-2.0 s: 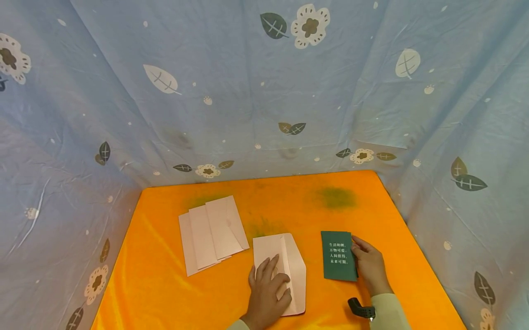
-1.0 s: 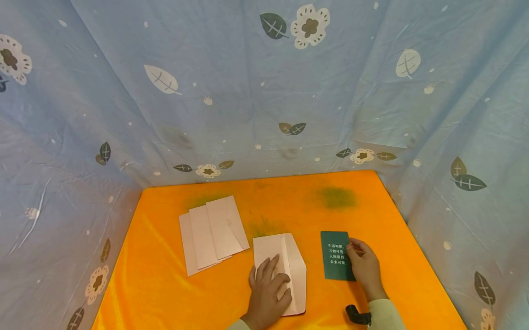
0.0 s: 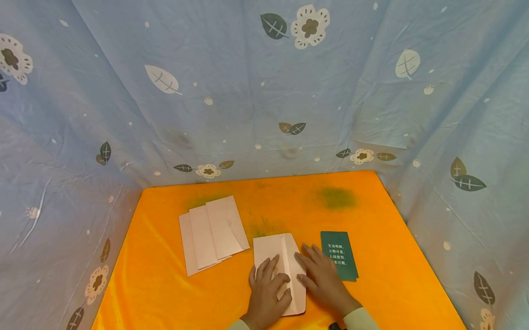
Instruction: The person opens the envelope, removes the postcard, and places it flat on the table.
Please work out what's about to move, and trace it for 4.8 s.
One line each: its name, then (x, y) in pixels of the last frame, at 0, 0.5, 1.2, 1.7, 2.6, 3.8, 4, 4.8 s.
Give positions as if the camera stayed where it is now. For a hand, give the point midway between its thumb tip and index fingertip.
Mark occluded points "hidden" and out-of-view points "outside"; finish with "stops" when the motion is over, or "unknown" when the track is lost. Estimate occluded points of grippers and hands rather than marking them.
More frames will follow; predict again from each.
left hand: (290, 290) (290, 289) (291, 288) (286, 283) (245, 241) (209, 229) stops

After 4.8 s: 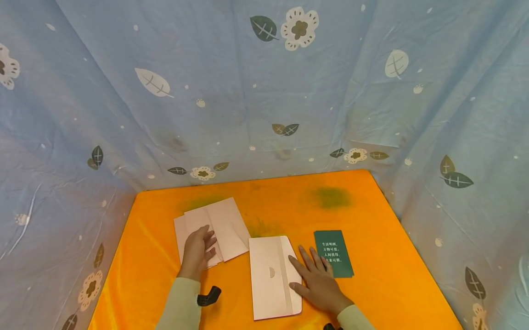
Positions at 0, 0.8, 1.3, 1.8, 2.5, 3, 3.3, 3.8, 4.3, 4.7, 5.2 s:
pink envelope: (227, 228) (229, 226) (227, 223) (220, 217) (235, 225) (252, 240) (259, 249) (266, 265) (268, 269) stops
left hand: (206, 228) (217, 226) (214, 225) (205, 223) (220, 229) (238, 241) (243, 250) (250, 264) (254, 269) (251, 266) (249, 255)

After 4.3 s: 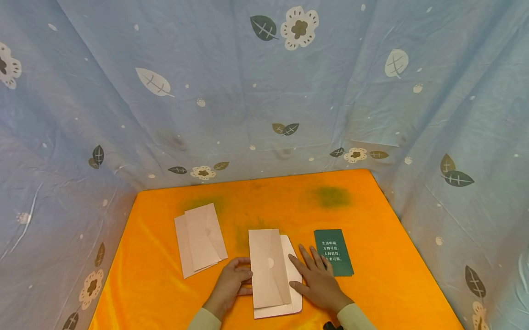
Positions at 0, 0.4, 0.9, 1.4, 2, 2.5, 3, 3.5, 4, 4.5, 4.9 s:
left hand: (254, 268) (251, 265) (249, 254) (269, 274) (270, 283) stops

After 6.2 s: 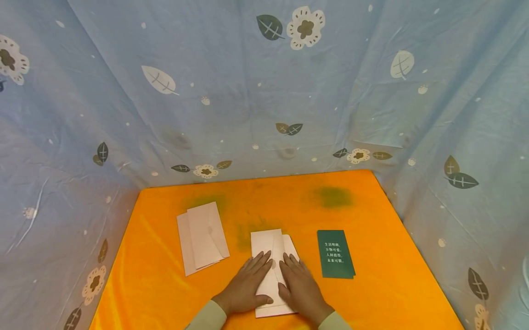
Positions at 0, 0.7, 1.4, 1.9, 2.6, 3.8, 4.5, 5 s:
right hand: (281, 275) (281, 274) (281, 273) (281, 274) (286, 270) (295, 270) stops

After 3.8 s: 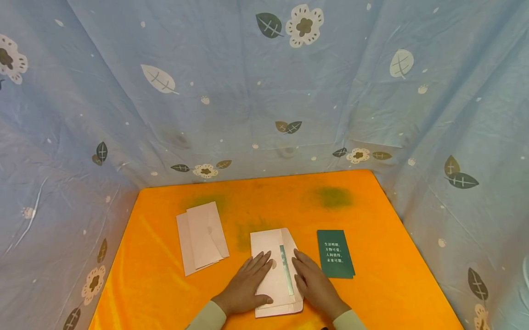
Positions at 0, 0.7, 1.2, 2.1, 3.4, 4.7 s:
right hand: (295, 269) (294, 270) (294, 270) (294, 270) (295, 268) (294, 249)

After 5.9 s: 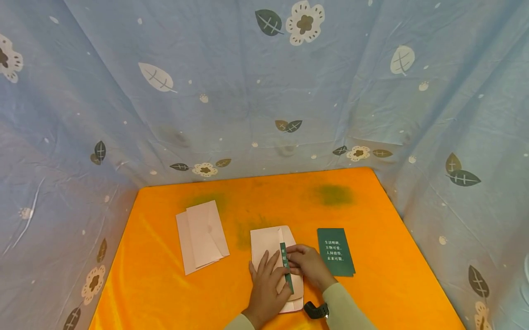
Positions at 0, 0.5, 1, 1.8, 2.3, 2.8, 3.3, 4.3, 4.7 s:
green postcard with three lines of text: (286, 265) (288, 264) (294, 261) (300, 256) (308, 252) (317, 251) (325, 250) (331, 251) (333, 252)
right hand: (288, 254) (295, 253) (306, 249) (316, 243) (324, 241) (333, 240) (341, 238) (349, 239) (353, 240)

